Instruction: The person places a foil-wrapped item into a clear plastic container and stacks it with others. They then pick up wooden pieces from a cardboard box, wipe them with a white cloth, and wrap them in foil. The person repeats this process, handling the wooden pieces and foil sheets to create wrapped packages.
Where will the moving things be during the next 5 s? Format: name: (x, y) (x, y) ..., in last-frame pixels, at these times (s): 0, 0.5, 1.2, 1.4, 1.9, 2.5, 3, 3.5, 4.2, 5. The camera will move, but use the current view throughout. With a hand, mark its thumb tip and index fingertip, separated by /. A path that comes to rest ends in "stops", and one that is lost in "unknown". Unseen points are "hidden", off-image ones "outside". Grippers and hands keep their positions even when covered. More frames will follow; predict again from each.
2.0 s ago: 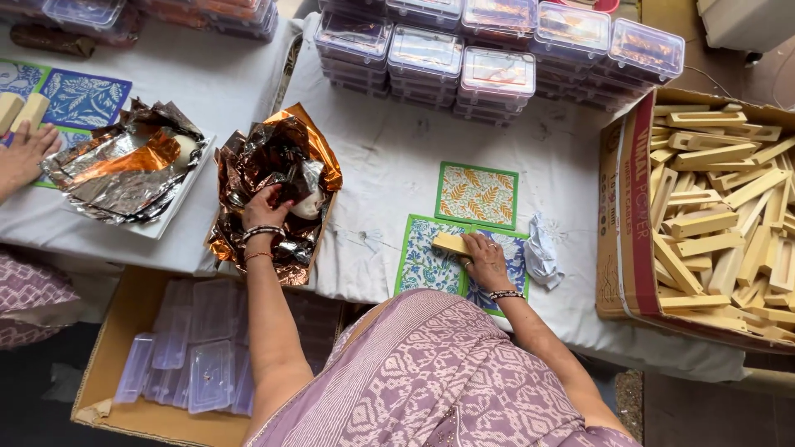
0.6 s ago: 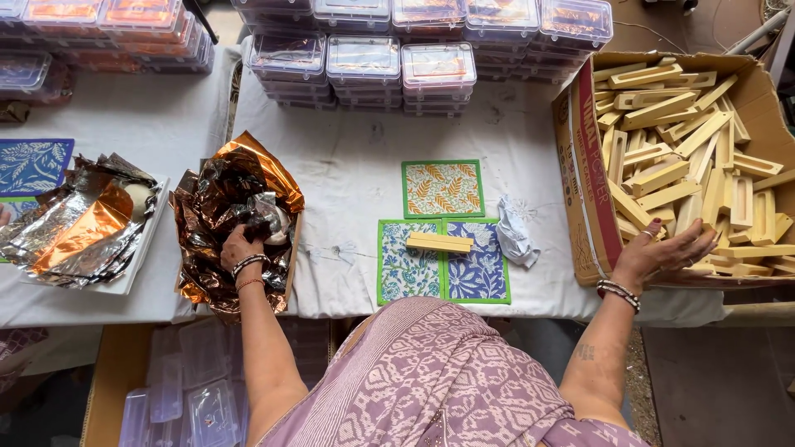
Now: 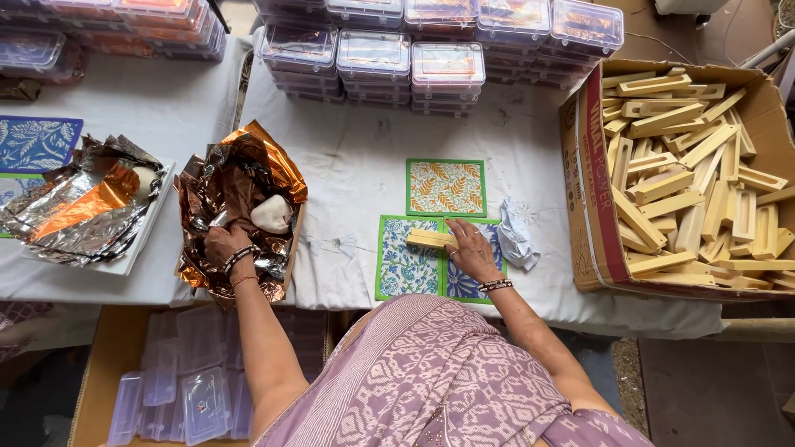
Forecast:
pale wooden block: (435, 240) (436, 237) (449, 245) (449, 245) (449, 245) hidden hidden (444, 239) (481, 216) (505, 208)
copper and silver foil sheet: (231, 199) (215, 193) (408, 184) (413, 187) (428, 196) (431, 214) (441, 201) (406, 188) (411, 176) (432, 195)
left hand: (232, 224)/(233, 241) (198, 210)/(198, 222) (379, 184)/(382, 184) (379, 186)/(379, 187) (421, 216)/(413, 198) (401, 190)/(411, 185) (400, 213)/(392, 197) (387, 215)/(384, 200) (404, 202)/(395, 183) (403, 226)/(399, 200)
right hand: (447, 247)/(449, 220) (454, 254)/(458, 223) (436, 207)/(439, 188) (447, 205)/(443, 200) (424, 235)/(414, 228) (455, 209)/(452, 209) (467, 212)/(467, 210) (454, 221)/(466, 208) (477, 240)/(487, 224) (488, 228)/(495, 220)

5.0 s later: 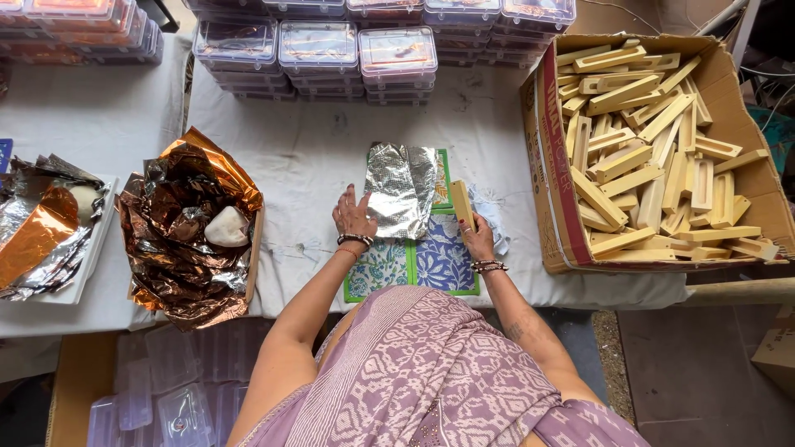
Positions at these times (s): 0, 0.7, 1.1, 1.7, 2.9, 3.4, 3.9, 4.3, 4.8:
pale wooden block: (462, 206) (489, 217) (506, 218) (428, 215) (386, 212) (377, 207) (374, 203) (370, 205) hidden
copper and silver foil sheet: (400, 190) (397, 192) (402, 192) (403, 192) (400, 176) (400, 176) (396, 174) (395, 177) (393, 190)
left hand: (373, 224)/(367, 198) (428, 261)/(424, 238) (428, 255)/(423, 241) (384, 239)/(369, 206) (389, 234)/(388, 227) (384, 238)/(383, 231) (380, 223)/(381, 218) (371, 222)/(379, 205) (372, 209)/(371, 209)
right hand: (459, 219)/(466, 211) (462, 225)/(467, 214) (465, 227)/(467, 216) (418, 219)/(421, 199) (428, 223)/(417, 208) (427, 226)/(414, 208) (410, 237)/(410, 206) (417, 224)/(411, 205) (418, 215)/(416, 213)

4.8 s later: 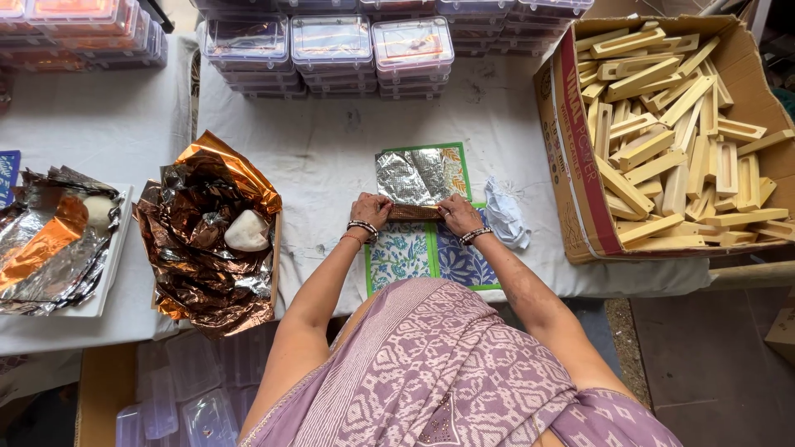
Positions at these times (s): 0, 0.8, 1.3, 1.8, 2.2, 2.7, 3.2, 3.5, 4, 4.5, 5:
left hand: (392, 204)/(390, 204) (400, 212)/(409, 203) (400, 204)/(408, 197) (395, 199)/(402, 193) (399, 210)/(404, 193) (395, 203)/(392, 192) (398, 201)/(392, 192) (391, 207)/(392, 192) (393, 201)/(393, 195) (393, 201)/(397, 196) (397, 192)/(398, 188)
right hand: (439, 208)/(436, 206) (441, 200)/(442, 199) (441, 189)/(442, 194) (431, 212)/(424, 195) (435, 208)/(424, 197) (432, 201)/(424, 195) (432, 198)/(433, 191) (429, 205)/(434, 191) (432, 198)/(435, 196) (430, 205)/(429, 189) (430, 193)/(427, 188)

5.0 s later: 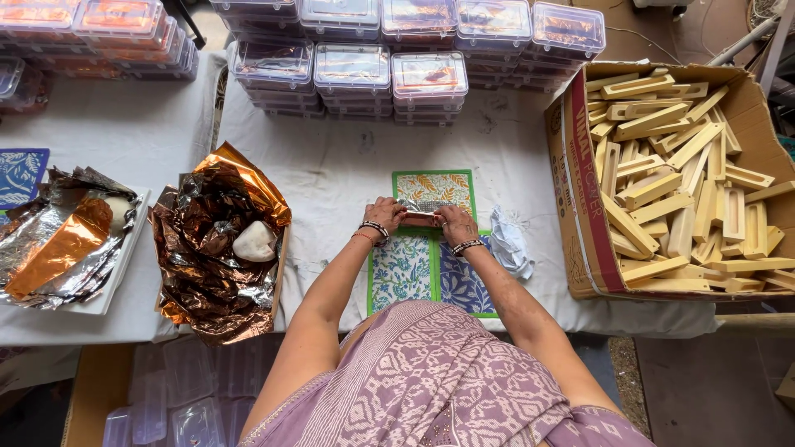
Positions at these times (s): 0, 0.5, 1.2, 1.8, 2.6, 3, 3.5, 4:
copper and silver foil sheet: (421, 215) (421, 212) (421, 220) (421, 218) (422, 218) (424, 219) (423, 193) (417, 192)
left hand: (405, 213)/(406, 209) (403, 210)/(407, 208) (404, 218)/(406, 209) (399, 226)/(403, 208) (399, 216)/(406, 211) (395, 224)/(407, 208) (404, 202)/(405, 163) (411, 199)/(408, 171)
right hand: (437, 216)/(435, 211) (436, 212)/(437, 207) (439, 218)/(438, 210) (437, 227)/(441, 207) (438, 216)/(438, 212) (443, 228)/(442, 210) (457, 203)/(442, 202) (451, 209)/(439, 191)

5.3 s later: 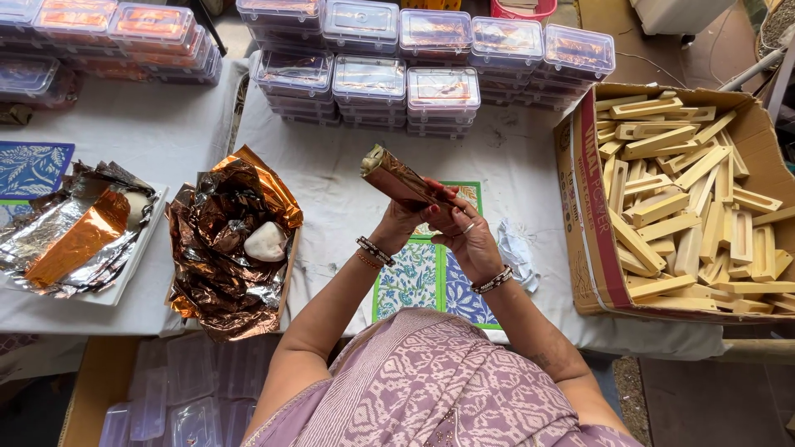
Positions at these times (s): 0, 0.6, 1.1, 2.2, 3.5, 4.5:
copper and silver foil sheet: (407, 184) (423, 193) (521, 164) (542, 177) (537, 174) (537, 174)
left hand: (437, 214)/(439, 185) (400, 175)/(399, 154) (397, 228)/(397, 218) (394, 249)/(393, 246) (385, 242)/(384, 241) (405, 257)/(401, 259)
right hand: (459, 212)/(445, 197) (456, 220)/(455, 195) (535, 185)/(534, 182) (548, 198)/(559, 203) (523, 215)/(529, 202) (648, 166)/(662, 165)

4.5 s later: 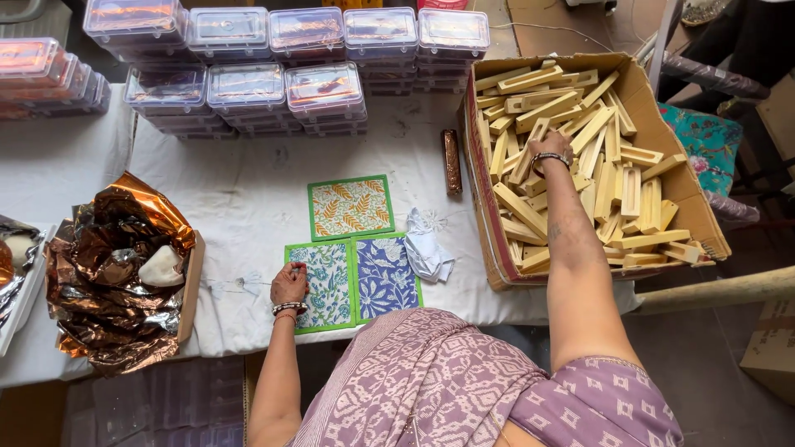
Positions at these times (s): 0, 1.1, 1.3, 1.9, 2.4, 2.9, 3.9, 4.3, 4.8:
white cloth: (427, 247) (427, 247) (427, 247) (427, 247) (411, 238) (392, 199) (325, 223) (326, 241) (335, 212)
slotted wooden piece: (534, 145) (502, 122) (405, 165) (311, 244) (319, 235) (325, 225) (320, 189) (317, 251) (304, 220)
slotted wooden piece: hidden (461, 145) (325, 199) (121, 298) (137, 256) stops
left hand: (306, 266)/(304, 268) (295, 269)/(297, 269) (292, 271)/(295, 270) (284, 276)/(279, 255) (301, 265)/(297, 245) (306, 242)/(309, 242) (311, 242)/(318, 237) (311, 264)/(308, 234) (264, 218)/(297, 222)
right hand: (530, 142)/(544, 139) (491, 130)/(503, 117) (400, 168)/(400, 149) (315, 257)/(308, 238) (387, 255)/(395, 234) (378, 208)/(383, 197) (300, 216)/(307, 207) (303, 251)/(317, 240) (309, 218)/(330, 206)

